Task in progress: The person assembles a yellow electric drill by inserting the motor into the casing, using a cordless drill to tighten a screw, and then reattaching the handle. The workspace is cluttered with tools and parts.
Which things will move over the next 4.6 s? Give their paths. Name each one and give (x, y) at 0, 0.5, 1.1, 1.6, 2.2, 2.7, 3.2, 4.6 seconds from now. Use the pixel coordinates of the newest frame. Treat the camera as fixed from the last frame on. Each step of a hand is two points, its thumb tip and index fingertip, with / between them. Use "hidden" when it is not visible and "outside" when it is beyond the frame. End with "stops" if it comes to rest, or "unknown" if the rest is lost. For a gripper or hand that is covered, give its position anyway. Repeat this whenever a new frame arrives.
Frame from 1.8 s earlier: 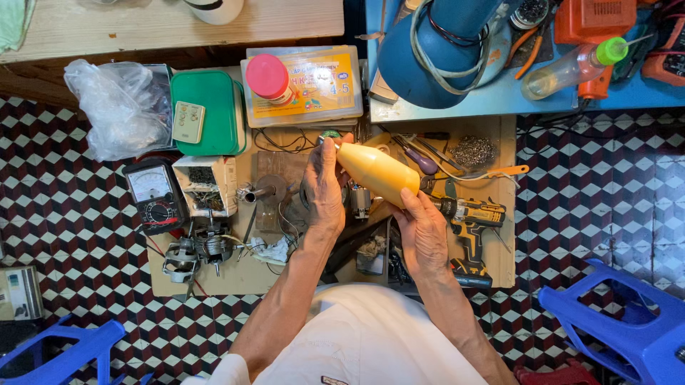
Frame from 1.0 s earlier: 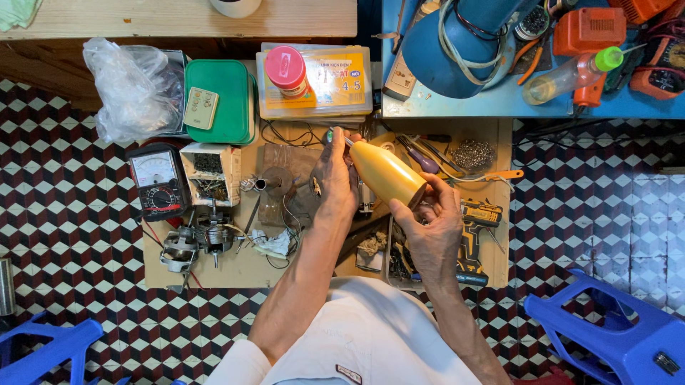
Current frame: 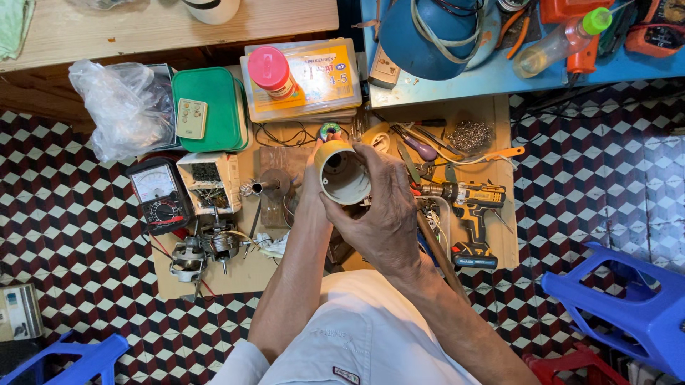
yellow tapered plastic casing: (344, 173) (368, 184) (355, 178) (293, 206) (309, 215) (333, 230) (337, 240) (146, 202)
metal shaft with white mount: (324, 138) (319, 139) (292, 134) hidden hidden (267, 223) (268, 229) (347, 255)
left hand: (319, 139)/(333, 139) (300, 119)/(323, 120) (303, 141)/(321, 140) (269, 201)/(284, 193) (268, 210)/(282, 203) (240, 229)/(252, 211) (246, 231)/(253, 214) (146, 193)/(73, 177)
right hand: (325, 198)/(361, 144) (367, 222)/(396, 170) (350, 209)/(380, 165) (282, 224)/(291, 171) (304, 240)/(309, 182) (372, 236)/(352, 211) (372, 248)/(359, 225) (373, 256)/(355, 259)

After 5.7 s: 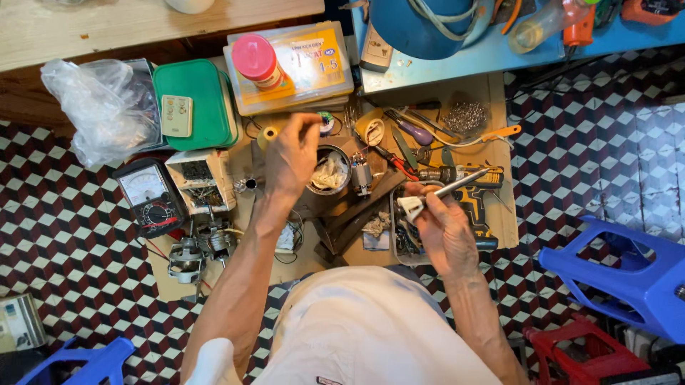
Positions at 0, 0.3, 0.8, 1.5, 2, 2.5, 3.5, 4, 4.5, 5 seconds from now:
metal shaft with white mount: (441, 192) (458, 177) (465, 188) (448, 175) (461, 170) (456, 171) (454, 175) stops
small cylindrical electric motor: (362, 174) (362, 174) (370, 175) (392, 175) (393, 165) (395, 164) (388, 162) stops
left hand: (319, 120)/(318, 115) (374, 188)/(368, 185) (386, 176)/(360, 187) (382, 157)/(394, 165) (381, 149)/(395, 155) (387, 149)/(398, 156) (398, 149)/(391, 156) (397, 150)/(387, 161) (400, 150)/(397, 159) (396, 151)/(388, 162)
right hand: (434, 198)/(426, 191) (448, 179)/(441, 175) (455, 190)/(449, 187) (469, 175)/(467, 175) (462, 167)/(458, 165) (455, 169)/(454, 166) (451, 171)/(451, 169) (453, 173)/(450, 170) (450, 174)/(448, 171) (447, 171)/(446, 168)

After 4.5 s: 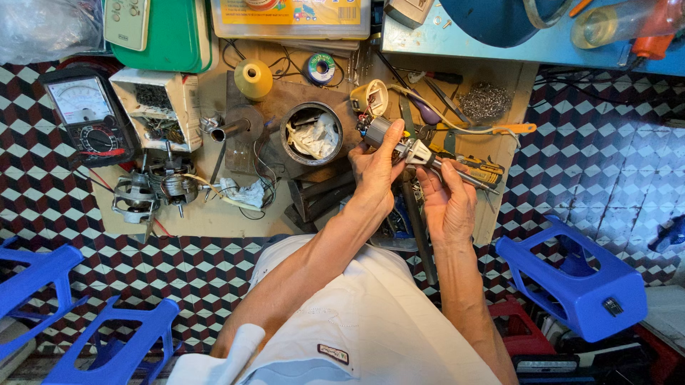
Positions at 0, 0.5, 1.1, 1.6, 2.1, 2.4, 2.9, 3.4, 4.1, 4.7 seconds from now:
metal shaft with white mount: (447, 167) (450, 169) (420, 164) (430, 161) (437, 161) (444, 160) (445, 171) (442, 173) (450, 174) (437, 170)
small cylindrical electric motor: (381, 133) (379, 133) (368, 140) (366, 137) (369, 136) (374, 137) (381, 142) (383, 143) (385, 140) (374, 140)
left hand: (400, 126)/(391, 130) (395, 124)/(380, 132) (372, 127)/(376, 144) (371, 121)/(384, 132) (372, 119)/(381, 132) (383, 124)/(382, 134) (393, 133)/(396, 137) (396, 136)/(394, 136) (398, 140)/(396, 129) (386, 139)/(388, 134)
right hand: (449, 166)/(447, 160) (448, 164)/(446, 158) (420, 164)/(418, 149) (496, 177)/(460, 159) (501, 178)/(475, 165) (503, 177)/(484, 165) (488, 183)/(475, 175) (480, 186)/(469, 177) (496, 191)/(481, 182) (491, 182)/(471, 190)

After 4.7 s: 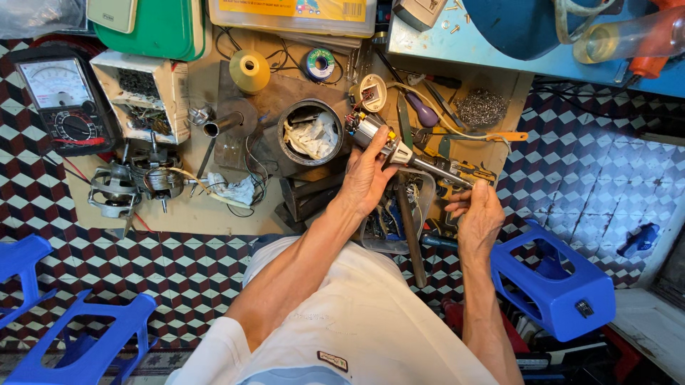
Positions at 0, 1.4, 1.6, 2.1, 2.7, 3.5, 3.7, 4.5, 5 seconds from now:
metal shaft with white mount: (429, 168) (415, 172) (407, 171) (391, 170) (375, 157) (377, 139) stops
left hand: (382, 133)/(383, 129) (366, 127)/(378, 132) (363, 126)/(382, 133) (356, 121)/(384, 135) (357, 116)/(378, 131) stops
right hand: (483, 182)/(462, 189) (460, 192)/(440, 214) (447, 193)/(438, 210) (375, 180)/(402, 142) (366, 161)/(388, 129) (370, 153)/(393, 125) (372, 151)/(394, 120) (386, 158)/(404, 114) (471, 23)/(477, 5)

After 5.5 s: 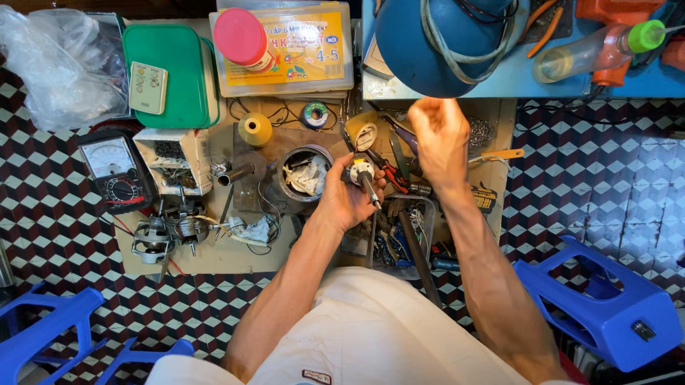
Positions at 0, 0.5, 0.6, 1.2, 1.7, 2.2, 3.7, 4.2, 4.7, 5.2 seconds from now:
metal shaft with white mount: (367, 185) (369, 195) (369, 195) (376, 197) (371, 196) (372, 185) (422, 152) (428, 155) (424, 153) (383, 160)
small cylindrical electric motor: (355, 170) (356, 173) (355, 173) (357, 176) (358, 177) (358, 172) (370, 159) (372, 159) (369, 158) (352, 157)
left hand: (349, 153)/(375, 165) (349, 158)/(372, 171) (350, 157)/(372, 171) (353, 158)/(372, 171) (355, 159)/(373, 172) (353, 155)/(376, 169) (362, 143)/(383, 154) (365, 143)/(383, 154) (363, 143)/(385, 152) (348, 139)/(370, 154)
right hand: (417, 113)/(420, 111) (382, 176)/(377, 170) (382, 176)/(377, 172) (376, 175)/(374, 173) (374, 172)/(374, 172) (414, 157)/(417, 142) (391, 172)/(391, 167) (386, 171)/(391, 167) (379, 182)/(381, 164) (466, 218)/(490, 211)

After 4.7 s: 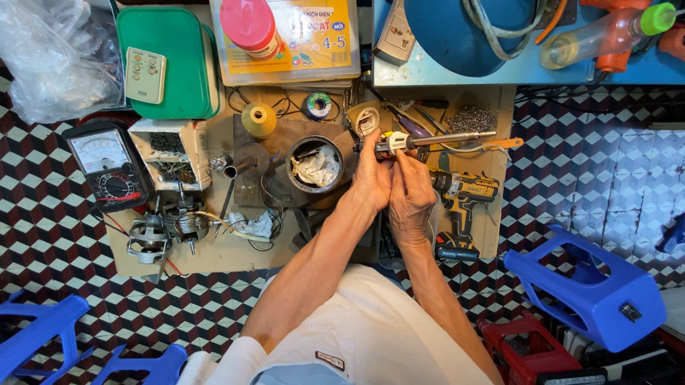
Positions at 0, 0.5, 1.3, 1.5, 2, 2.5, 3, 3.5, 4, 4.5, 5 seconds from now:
metal shaft with white mount: (436, 139) (395, 146) (373, 177) (372, 181) (374, 188) stops
small cylindrical electric motor: (380, 145) (364, 145) stops
yellow and black cordless drill: (463, 198) (463, 198) (532, 234) (521, 250) (489, 267) (482, 264) (477, 261) (464, 254) (455, 260) (462, 264) (448, 267)
left hand: (374, 131)/(396, 139) (360, 125)/(381, 141) (360, 127)/(383, 143) (361, 129)/(384, 145) (361, 129)/(378, 139) (362, 131)/(378, 141) stops
right hand: (397, 167)/(400, 149) (475, 204)/(497, 196) (502, 254)/(511, 236) (482, 263)/(484, 248) (450, 285)/(461, 267) (447, 285)/(453, 268) (444, 284)/(444, 270) (450, 280)/(436, 266) (438, 280)/(449, 241) (436, 277)/(456, 232) (435, 276)/(454, 236)

